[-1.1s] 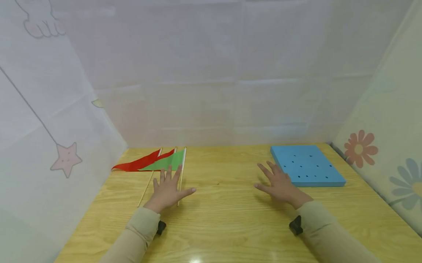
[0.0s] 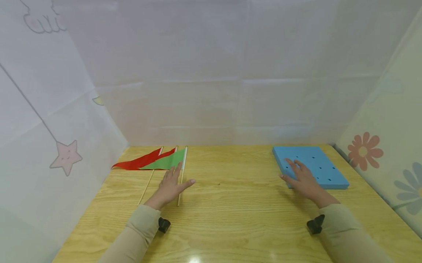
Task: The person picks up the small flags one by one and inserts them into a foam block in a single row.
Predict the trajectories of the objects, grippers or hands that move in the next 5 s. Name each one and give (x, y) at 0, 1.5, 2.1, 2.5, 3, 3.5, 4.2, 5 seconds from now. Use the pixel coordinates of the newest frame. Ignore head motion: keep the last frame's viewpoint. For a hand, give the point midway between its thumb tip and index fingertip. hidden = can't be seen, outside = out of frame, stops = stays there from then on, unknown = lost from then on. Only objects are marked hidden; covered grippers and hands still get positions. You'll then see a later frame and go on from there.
blue foam block with holes: (310, 167) (310, 167) (310, 167) (310, 167) (310, 167) (309, 166) (308, 166) (301, 167)
left hand: (191, 172) (190, 170) (189, 175) (188, 181) (185, 179) (182, 179) (181, 178) (182, 174)
right hand: (289, 168) (351, 170) (359, 173) (355, 175) (353, 175) stops

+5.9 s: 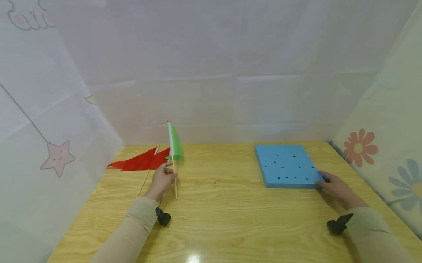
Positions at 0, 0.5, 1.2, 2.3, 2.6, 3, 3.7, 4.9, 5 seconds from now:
blue foam block with holes: (288, 166) (280, 166) (271, 167) (245, 168) (237, 167) stops
small green flag on a stick: (175, 148) (164, 144) (165, 140) (164, 136) (166, 135) (171, 131) (187, 129) (199, 132) (201, 132)
left hand: (178, 169) (175, 166) (175, 165) (176, 161) (178, 160) (186, 157) (206, 152) (214, 157) (215, 157)
right hand: (325, 176) (316, 176) (306, 175) (276, 176) (267, 176) stops

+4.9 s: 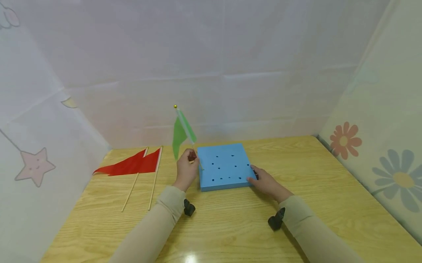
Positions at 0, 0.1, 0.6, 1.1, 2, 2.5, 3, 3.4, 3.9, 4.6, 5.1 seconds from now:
small green flag on a stick: (185, 133) (188, 132) (195, 133) (181, 132) stops
left hand: (202, 157) (203, 157) (205, 157) (198, 158) (184, 162) (175, 164) (165, 167) (160, 169) (156, 173) (158, 181) (160, 181)

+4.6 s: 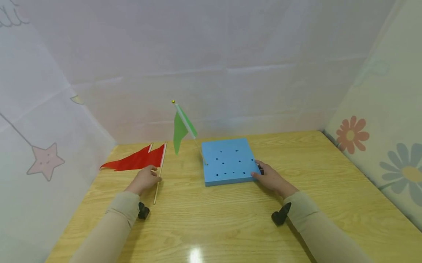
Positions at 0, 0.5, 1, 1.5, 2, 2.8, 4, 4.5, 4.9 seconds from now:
small red flag on a stick: (154, 158) (153, 159) (154, 158) (156, 158) (153, 148) (147, 136) (157, 133) (165, 131) (169, 130)
left hand: (163, 176) (165, 176) (163, 176) (161, 172) (165, 166) (172, 159) (186, 158) (193, 155) (196, 154)

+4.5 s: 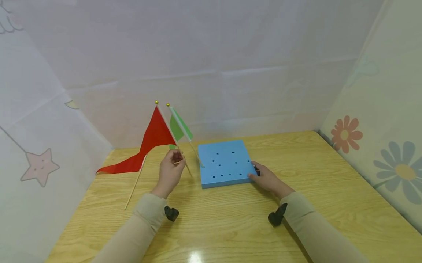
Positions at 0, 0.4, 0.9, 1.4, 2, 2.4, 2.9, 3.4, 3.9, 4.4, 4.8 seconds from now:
small red flag on a stick: (160, 134) (164, 132) (171, 131) (177, 131) (180, 131) (185, 131) (187, 131) (192, 132) (196, 131) (202, 130) (202, 130)
left hand: (189, 157) (192, 156) (199, 155) (204, 152) (209, 150) (214, 149) (216, 150) (218, 151) (220, 151) stops

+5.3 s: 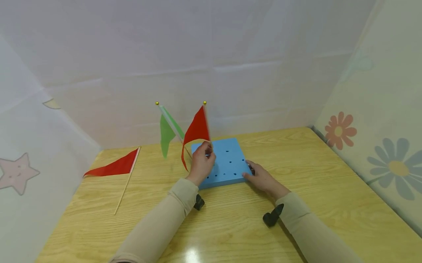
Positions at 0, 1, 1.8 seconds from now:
left hand: (218, 151) (213, 160) (191, 167)

